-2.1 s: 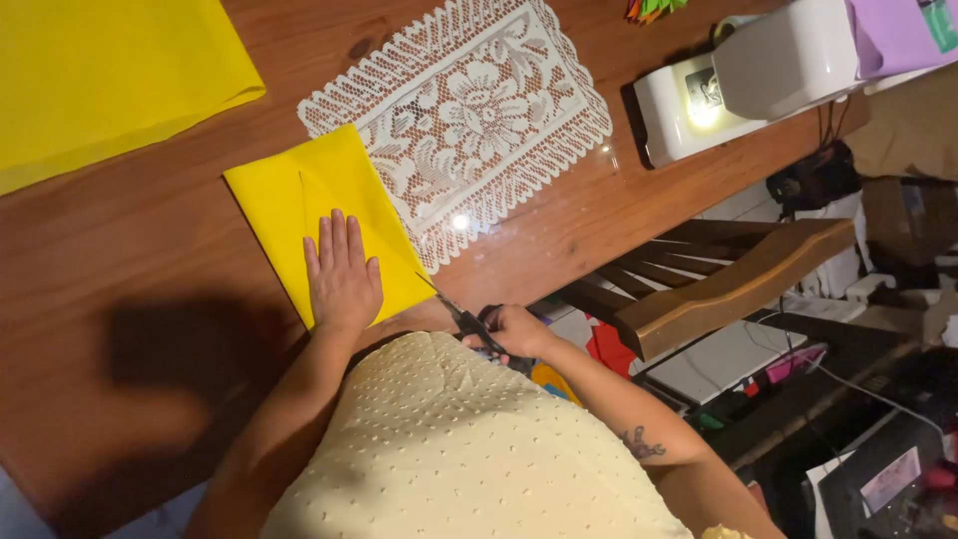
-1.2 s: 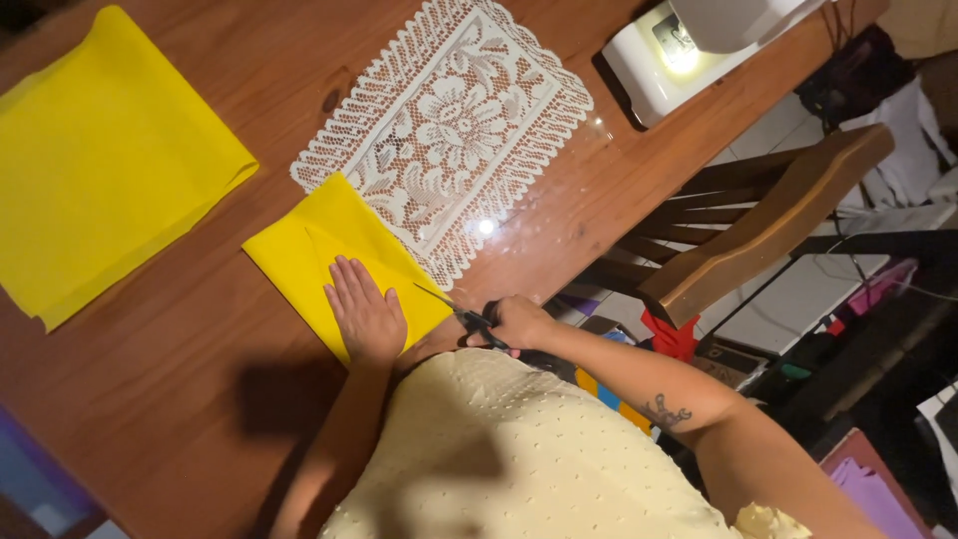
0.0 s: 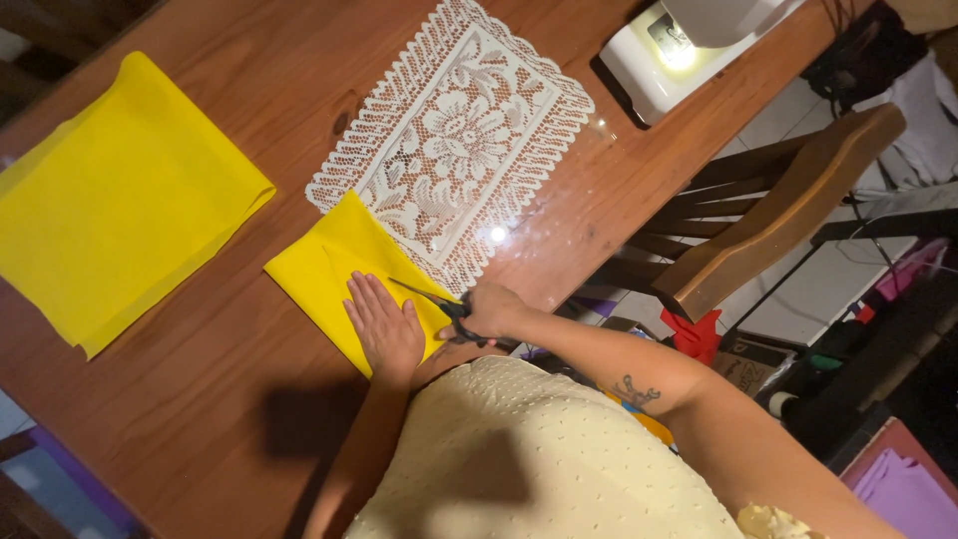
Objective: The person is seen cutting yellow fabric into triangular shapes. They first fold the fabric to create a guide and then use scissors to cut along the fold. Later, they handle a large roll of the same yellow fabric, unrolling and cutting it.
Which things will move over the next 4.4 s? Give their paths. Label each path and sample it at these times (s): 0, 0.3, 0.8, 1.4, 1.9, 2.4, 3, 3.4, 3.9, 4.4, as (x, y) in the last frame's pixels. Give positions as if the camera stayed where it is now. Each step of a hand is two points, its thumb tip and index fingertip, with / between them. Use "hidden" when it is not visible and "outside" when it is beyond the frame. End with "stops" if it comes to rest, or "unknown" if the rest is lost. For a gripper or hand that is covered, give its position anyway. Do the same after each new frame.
scissors with red and black handles: (442, 304) (434, 302) (413, 294) (403, 288) (388, 282) (370, 274) (347, 263) (340, 257) (433, 219) (418, 290)
small folded yellow fabric piece: (356, 274) (353, 275) (349, 278) (348, 276) (344, 279) (342, 279) (340, 285) (340, 285) (378, 292) (379, 310)
yellow fabric wedge: hidden hidden hidden hidden hidden hidden hidden hidden (464, 189) (482, 203)
left hand: (406, 301)/(373, 274) (406, 301)/(371, 274) (406, 302)/(369, 275) (402, 304)/(369, 275) (398, 311)/(367, 276) (406, 308)/(368, 277) (404, 307)/(374, 283) (404, 309)/(383, 292) (416, 341)/(415, 296) (391, 348)/(410, 325)
right hand: (454, 331)/(469, 336) (443, 329)/(463, 333) (422, 324)/(443, 324) (415, 313)/(431, 316) (396, 306)/(416, 305) (378, 297)/(398, 296) (353, 292)/(378, 286) (351, 286)/(373, 281) (435, 251)/(451, 257) (453, 302)/(446, 277)

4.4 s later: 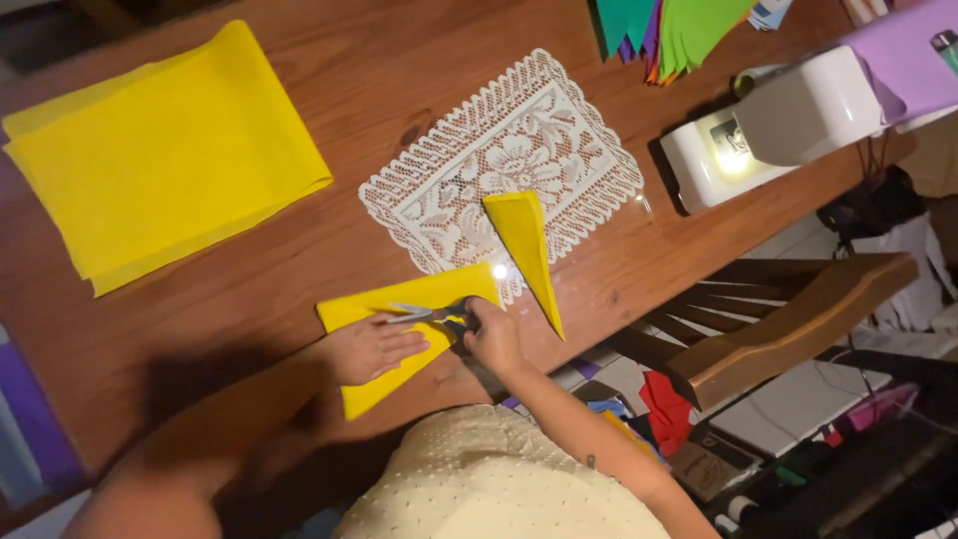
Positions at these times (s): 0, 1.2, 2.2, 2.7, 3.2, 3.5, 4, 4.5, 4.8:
scissors with red and black handles: (437, 314) (508, 384) (499, 377) (482, 368) (461, 360) (456, 358) (441, 352) (422, 345) (415, 341)
small folded yellow fabric piece: (398, 325) (396, 334) (395, 336) (393, 335) (387, 335) (384, 336) (379, 338) (369, 340) (363, 342)
left hand: (400, 366)/(426, 347) (414, 332)/(376, 307) (412, 333)/(375, 308) (411, 332)/(376, 307) (412, 332)/(374, 308) (411, 333)/(374, 309) stops
right hand: (467, 334)/(467, 308) (511, 411)/(531, 411) (508, 403)/(520, 409) (478, 396)/(501, 397) (459, 390)/(486, 389) (471, 379)/(475, 382) (457, 370)/(461, 380) (441, 358)/(449, 370) (437, 354)/(442, 365)

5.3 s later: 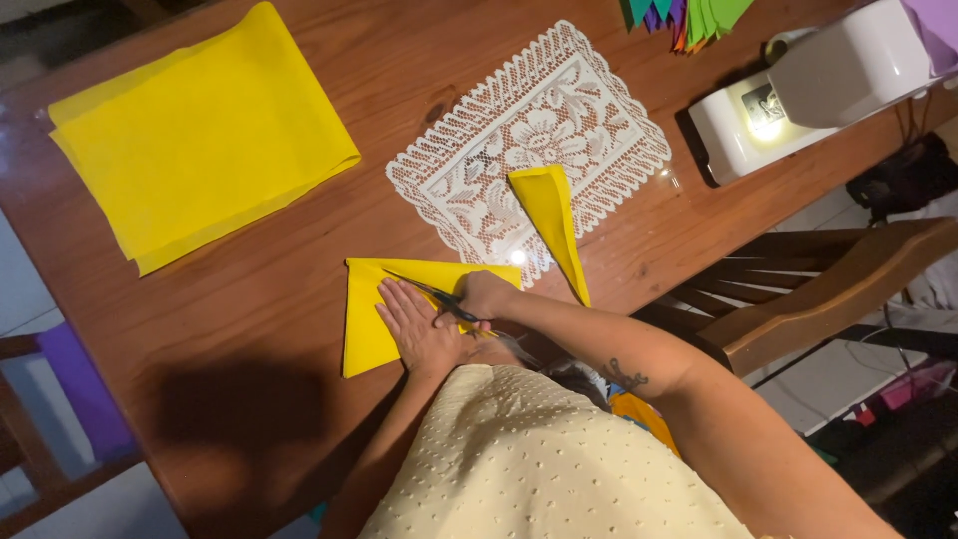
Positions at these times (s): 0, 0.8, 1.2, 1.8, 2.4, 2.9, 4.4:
scissors with red and black handles: (439, 296) (417, 285) (407, 282) (410, 244) (451, 207) stops
small folded yellow fabric piece: (392, 308) (386, 310) (385, 309) (381, 314) (354, 301) (357, 310) (357, 310)
yellow fabric wedge: (549, 216) (549, 216) (549, 216) (549, 216) (549, 216) (570, 204) (550, 217)
yellow fabric wedge: hidden hidden hidden (504, 263) (480, 266) (519, 251) (432, 299)
left hand: (441, 314)/(404, 279) (442, 313)/(404, 282) (450, 313)/(410, 286) (436, 324)/(409, 286) (455, 293)/(468, 251) (497, 288)/(500, 251) (422, 384)/(418, 360)
right hand: (453, 319)/(463, 325) (436, 303)/(447, 313) (421, 295)/(434, 296) (428, 261)/(429, 259) (482, 224)/(482, 209) (564, 263)/(580, 228) (491, 286)/(503, 285)

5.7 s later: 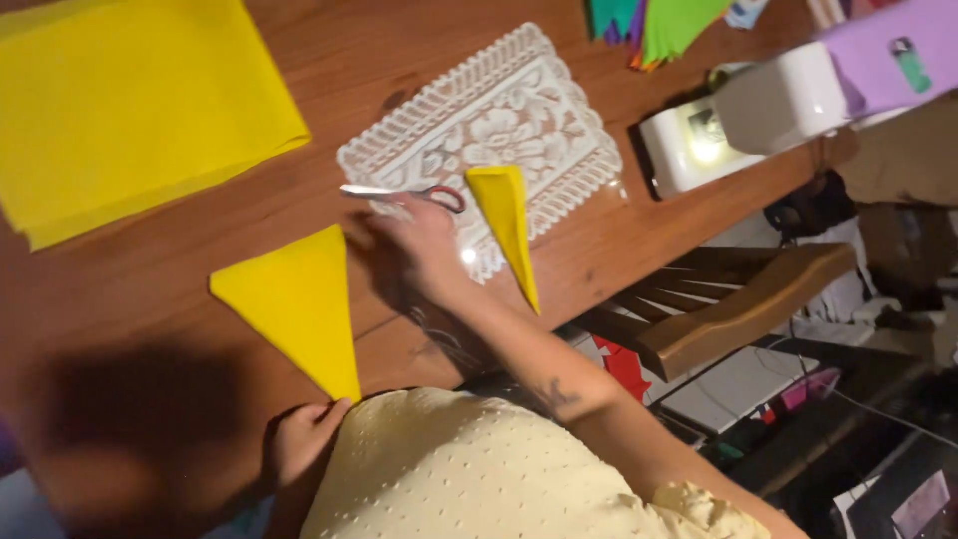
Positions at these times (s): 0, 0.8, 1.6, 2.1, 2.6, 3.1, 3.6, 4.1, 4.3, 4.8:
yellow fabric wedge: (504, 219) (474, 280) (517, 260) (485, 277) (533, 257) (543, 268) (485, 287) (463, 350) (453, 352) (421, 324)
left hand: (352, 395)/(335, 412) (440, 279)/(440, 281) (474, 304)/(429, 262) (473, 295)/(476, 306) (405, 278)/(415, 272) (464, 285)/(469, 278) (453, 322)/(448, 285) (449, 374)/(429, 323) (419, 352)/(426, 336) (401, 333)/(407, 339)
right hand: (372, 216)/(366, 206) (450, 306)/(486, 251) (499, 254)/(508, 251) (474, 269)/(485, 266) (543, 240)/(537, 226) (525, 269)/(516, 234) (501, 269)/(507, 234) (498, 393)/(469, 353) (482, 337)/(491, 346) (476, 257)/(483, 309)

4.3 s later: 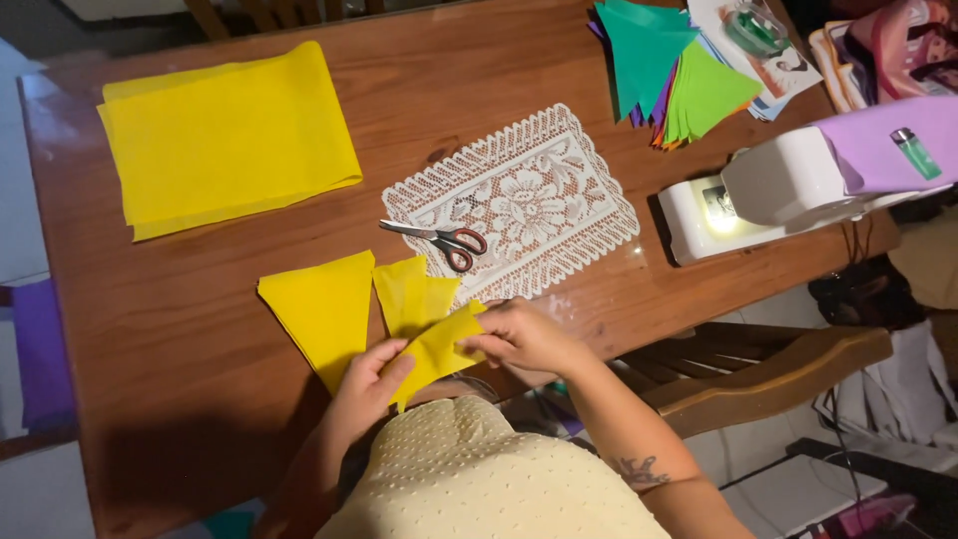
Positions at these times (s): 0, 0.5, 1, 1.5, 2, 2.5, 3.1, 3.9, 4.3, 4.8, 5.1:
scissors with red and black handles: (439, 238) (439, 238) (439, 238) (439, 238) (439, 238) (439, 238) (439, 238) (439, 238) (433, 240) (485, 191) (485, 191)
small folded yellow fabric piece: (323, 310) (323, 310) (323, 310) (323, 310) (323, 310) (323, 310) (309, 309) (589, 168) (592, 160) stops
yellow fabric wedge: (434, 352) (410, 323) (374, 288) (320, 319) (304, 302) hidden hidden hidden hidden hidden hidden
large folded yellow fabric sheet: (230, 139) (230, 139) (230, 139) (230, 139) (230, 139) (230, 139) (230, 139) (252, 144) (240, 188) (310, 264) (316, 266)
left hand: (411, 360)/(422, 348) (398, 341)/(404, 349) (363, 336)/(369, 339) (317, 341)/(315, 338) (388, 369)/(327, 324) (300, 398)/(286, 371) (340, 371)/(326, 326) (291, 207)/(285, 184) (313, 248)/(303, 228) (375, 344)/(359, 316) (222, 337)/(183, 336)
right hand: (464, 344)/(472, 357) (465, 270)/(468, 319) (377, 328)/(393, 302) (362, 385)/(378, 386) (387, 335)/(390, 320) (362, 322)/(382, 297) (341, 311)/(351, 316) (616, 158)/(644, 154) (447, 260)/(441, 248) (411, 254)/(423, 240) (408, 261)/(425, 243)

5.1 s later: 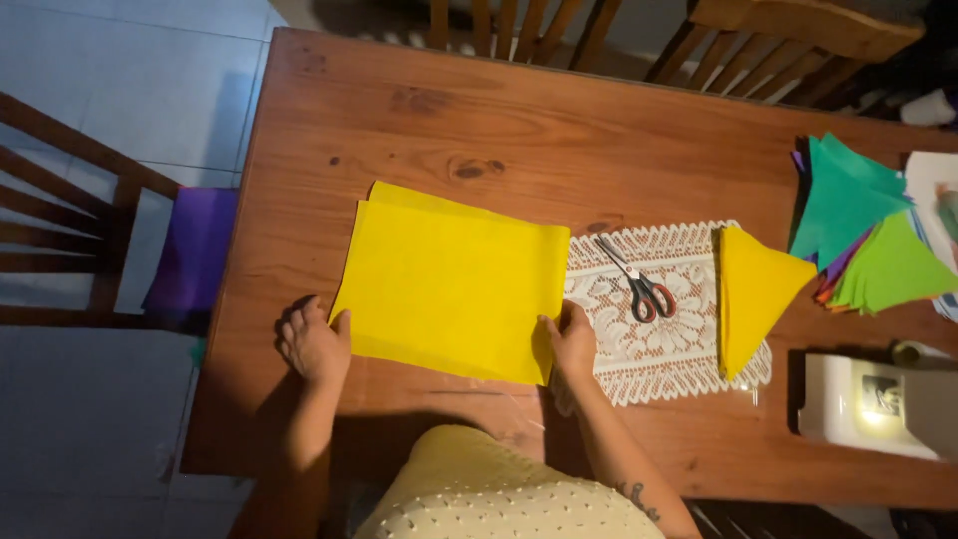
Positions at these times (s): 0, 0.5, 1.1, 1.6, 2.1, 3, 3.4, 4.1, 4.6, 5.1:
large folded yellow fabric sheet: (454, 284) (449, 286) (444, 297) (440, 299) (463, 301) (456, 305) (450, 306) (470, 319) (499, 328) (515, 332)
left hand: (347, 314)/(317, 299) (352, 321)/(342, 325) (345, 342)/(338, 342) (338, 341)/(329, 333) (407, 337)/(414, 317) (396, 373)/(406, 352) (378, 361)/(384, 329) (425, 352)/(424, 336) (481, 334)/(487, 311) (489, 335)/(494, 304)
right hand: (541, 318)/(560, 304) (535, 321)/(556, 304) (540, 308)/(555, 305) (542, 313)/(556, 306) (565, 326)/(577, 312) (405, 313)/(420, 293) (402, 294)/(414, 290) (460, 298)/(466, 295) (503, 385)/(526, 353) (582, 321)/(593, 300)

